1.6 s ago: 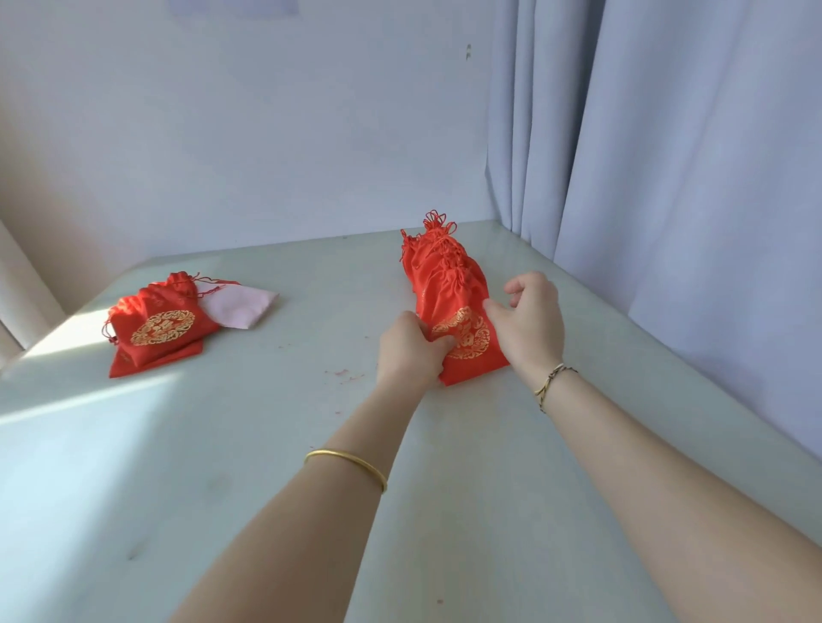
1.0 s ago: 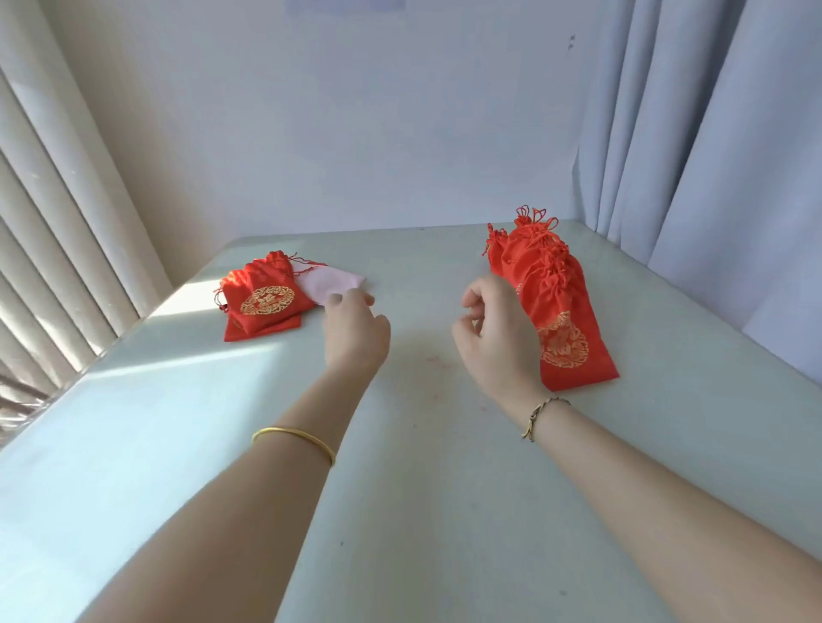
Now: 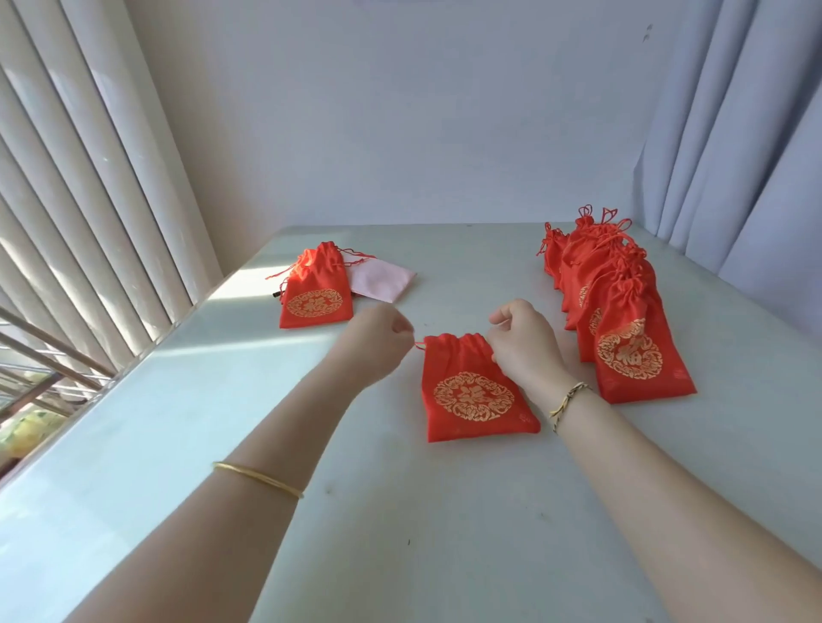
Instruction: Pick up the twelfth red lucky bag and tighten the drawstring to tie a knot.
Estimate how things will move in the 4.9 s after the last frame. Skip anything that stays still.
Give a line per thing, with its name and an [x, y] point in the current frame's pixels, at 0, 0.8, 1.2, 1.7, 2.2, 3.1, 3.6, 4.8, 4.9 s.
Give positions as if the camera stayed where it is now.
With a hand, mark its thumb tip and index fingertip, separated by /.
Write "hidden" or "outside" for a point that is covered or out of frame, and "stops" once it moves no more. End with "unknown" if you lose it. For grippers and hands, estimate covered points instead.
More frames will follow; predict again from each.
red drawstring bag with gold emblem: [471, 389] [439, 341] [454, 331] [453, 331] [428, 306] [464, 357] [428, 343] [457, 343] [468, 328]
left hand: [407, 331]/[419, 328] [411, 279]/[419, 261] [414, 296]/[418, 296] [382, 274]/[383, 285] [312, 225]/[324, 255] [465, 224]/[478, 240] [440, 217]/[455, 223] [427, 231]/[426, 269] [398, 223]/[385, 275]
right hand: [494, 330]/[489, 319] [495, 283]/[476, 274] [497, 277]/[481, 261] [511, 270]/[507, 283] [548, 266]/[540, 277] [478, 233]/[451, 234] [498, 233]/[493, 255] [497, 241]/[506, 258] [509, 252]/[516, 265]

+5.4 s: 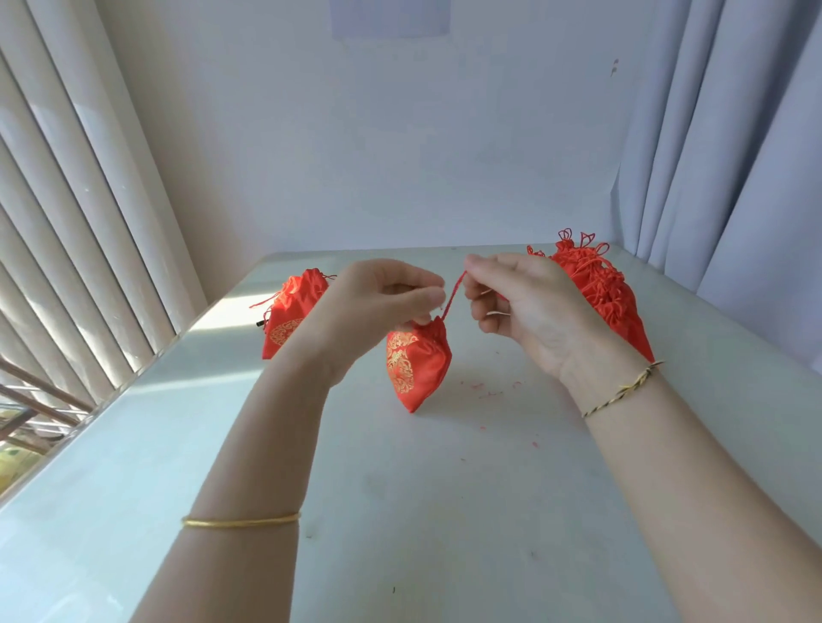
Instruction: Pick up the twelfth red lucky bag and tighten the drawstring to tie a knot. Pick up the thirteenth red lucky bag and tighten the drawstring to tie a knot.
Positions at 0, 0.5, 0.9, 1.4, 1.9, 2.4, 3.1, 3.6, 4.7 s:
red drawstring bag with gold emblem: [416, 360] [439, 368] [421, 365] [444, 369] [431, 362] [558, 415] [699, 399] [641, 374] [641, 374]
red drawstring bag with gold emblem: [288, 321] [288, 321] [288, 321] [288, 321] [288, 321] [288, 321] [288, 321] [288, 321] [416, 447]
left hand: [439, 294]/[446, 289] [428, 278]/[439, 288] [417, 277]/[429, 285] [420, 278]/[445, 270] [418, 284]/[417, 292] [501, 301]/[504, 317] [615, 400]/[592, 371] [364, 342]/[348, 325] [355, 391]/[353, 393]
right hand: [462, 259]/[465, 284] [456, 290]/[459, 275] [427, 301]/[424, 292] [441, 294]/[450, 305] [453, 299]/[447, 282] [494, 337]/[525, 308] [628, 359]/[656, 335] [455, 337]/[456, 312] [472, 375]/[465, 387]

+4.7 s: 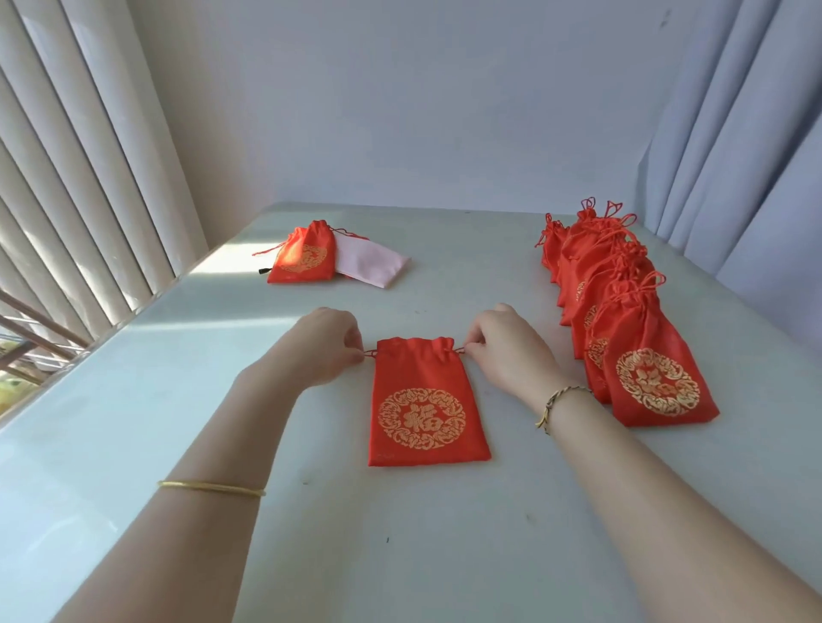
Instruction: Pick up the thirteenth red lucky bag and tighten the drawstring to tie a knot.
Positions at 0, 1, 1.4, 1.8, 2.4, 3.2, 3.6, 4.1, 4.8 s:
red drawstring bag with gold emblem: [424, 403] [412, 356] [437, 368] [444, 351] [428, 398] [406, 302] [441, 343] [477, 353] [457, 343]
left hand: [358, 346]/[356, 349] [401, 206]/[420, 216] [454, 234]/[464, 251] [416, 216]/[441, 221] [425, 245]/[467, 202] [352, 198]/[377, 246] [424, 254]/[432, 258] [428, 242]/[433, 254] [411, 237]/[410, 239]
right hand: [479, 341]/[470, 352] [495, 221]/[490, 208] [490, 158]/[477, 163] [445, 230]/[443, 250] [437, 241]/[410, 253] [490, 282]/[495, 289] [481, 211]/[474, 225] [452, 247]/[450, 237] [418, 260]/[410, 261]

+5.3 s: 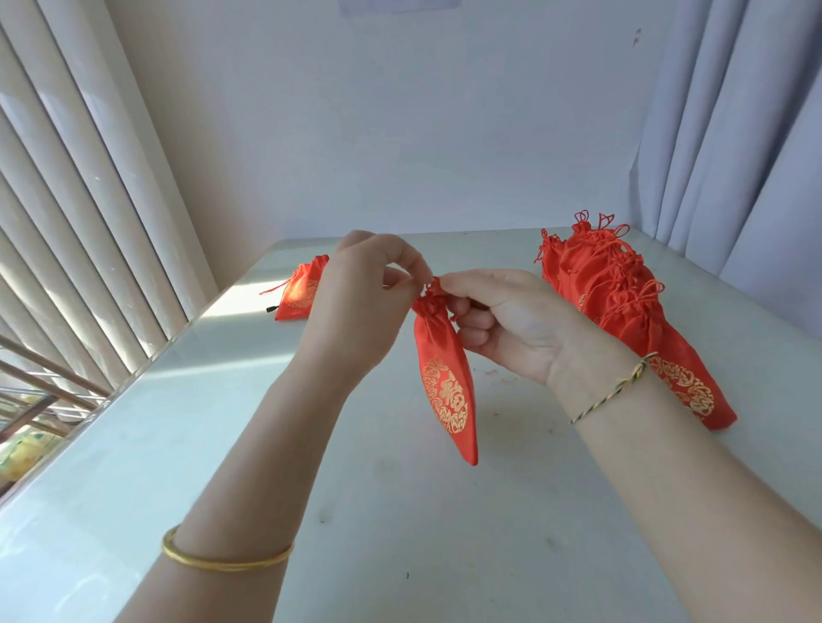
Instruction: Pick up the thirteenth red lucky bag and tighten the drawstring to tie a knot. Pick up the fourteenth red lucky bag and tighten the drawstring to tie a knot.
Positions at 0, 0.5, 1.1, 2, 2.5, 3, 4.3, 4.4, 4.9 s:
red drawstring bag with gold emblem: [444, 379] [451, 375] [510, 376] [669, 379] [681, 396] [700, 401] stops
red drawstring bag with gold emblem: [301, 290] [301, 290] [301, 290] [301, 290] [301, 290] [301, 290] [351, 265] [345, 258] [453, 351]
pink drawstring bag: [369, 289] [369, 289] [369, 289] [369, 289] [369, 289] [369, 289] [354, 379] [339, 379] [339, 385]
red drawstring bag: hidden hidden hidden hidden hidden hidden [379, 321] [358, 332] [362, 343]
left hand: [411, 276]/[431, 278] [433, 284]/[429, 285] [465, 280]/[467, 293] [639, 402]/[611, 369] [609, 384]/[586, 363] [418, 331]/[412, 308] [317, 259]/[319, 283] [307, 251]/[321, 262] [433, 329]/[437, 315]
right hand: [434, 287]/[448, 294] [435, 284]/[443, 292] [489, 272]/[498, 266] [658, 357]/[703, 338] [650, 353]/[714, 301] [481, 329]/[480, 296] [361, 360]/[371, 348] [352, 335]/[355, 340] [482, 275]/[465, 286]

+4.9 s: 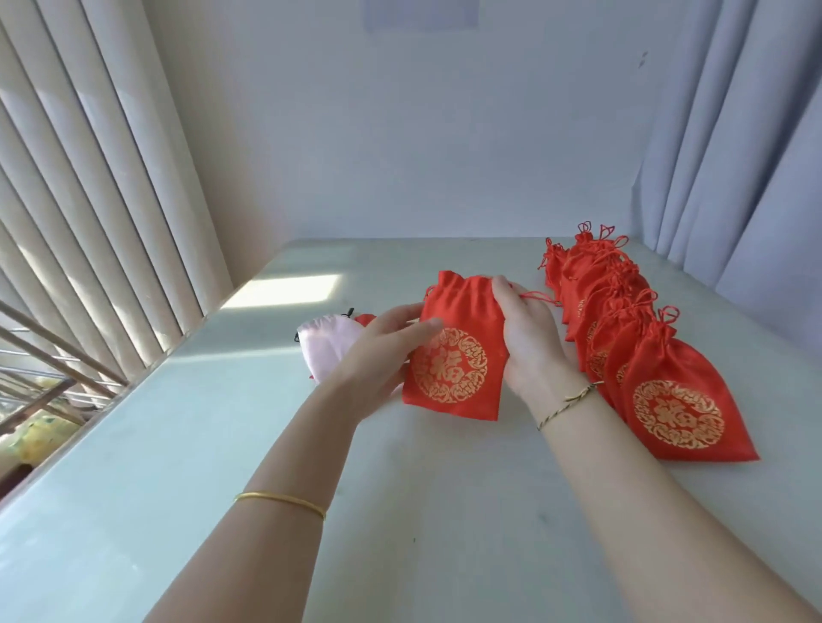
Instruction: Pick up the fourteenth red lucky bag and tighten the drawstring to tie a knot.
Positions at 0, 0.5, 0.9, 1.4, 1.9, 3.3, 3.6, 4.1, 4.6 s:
red drawstring bag with gold emblem: [459, 349] [450, 354] [434, 358] [441, 339] [430, 339] [450, 339] [435, 379] [455, 348] [418, 316]
left hand: [443, 325]/[447, 312] [382, 284]/[391, 274] [353, 300]/[366, 303] [304, 266]/[318, 305] [408, 226]/[430, 224] [446, 270]/[462, 251] [434, 257]/[468, 225] [425, 241]/[438, 234] [414, 230]/[422, 263]
right hand: [489, 278]/[473, 287] [492, 273]/[464, 291] [501, 283]/[503, 312] [535, 278]/[526, 292] [502, 212]/[492, 241] [483, 238]/[462, 232] [442, 267]/[429, 276] [476, 233]/[479, 261] [485, 281]/[491, 297]

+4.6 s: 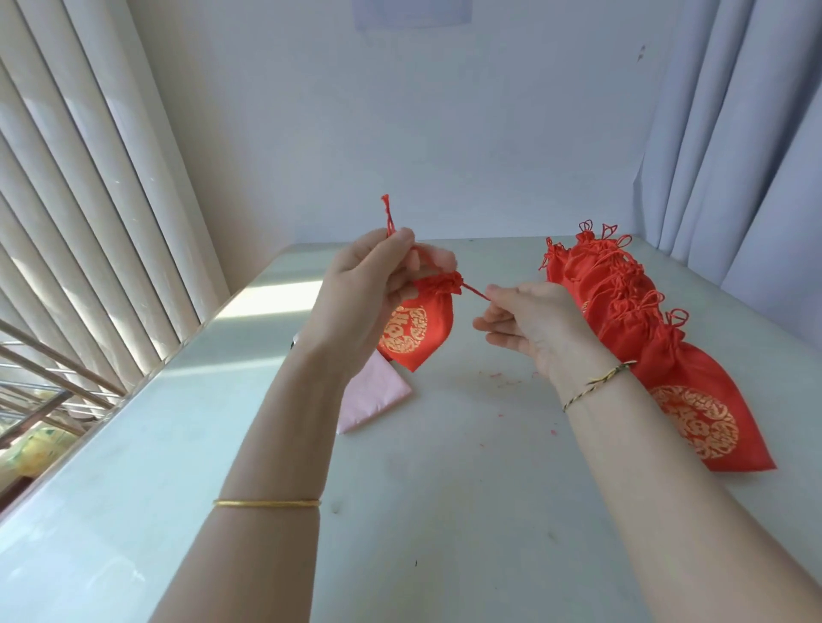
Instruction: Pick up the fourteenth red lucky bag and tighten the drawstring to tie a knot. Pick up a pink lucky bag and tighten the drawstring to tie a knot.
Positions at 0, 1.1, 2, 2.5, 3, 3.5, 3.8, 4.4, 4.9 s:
red drawstring bag with gold emblem: [416, 324] [455, 351] [438, 364] [450, 347] [448, 331] [669, 407] [666, 407] [710, 416] [710, 416]
pink drawstring bag: [370, 388] [370, 388] [370, 388] [370, 388] [370, 388] [370, 388] [370, 388] [370, 388] [434, 453]
left hand: [409, 236]/[417, 271] [421, 267]/[429, 275] [437, 274]/[439, 267] [415, 274]/[414, 285] [439, 262]/[441, 272] [673, 425]/[622, 409] [676, 450]/[632, 415] [447, 392]/[421, 375] [392, 387]/[379, 374]
right hand: [485, 286]/[491, 303] [427, 288]/[430, 283] [442, 274]/[445, 281] [466, 287]/[452, 262] [450, 327]/[471, 285] [692, 387]/[736, 409] [690, 426]/[721, 404] [639, 395]/[626, 379] [451, 386]/[470, 395]

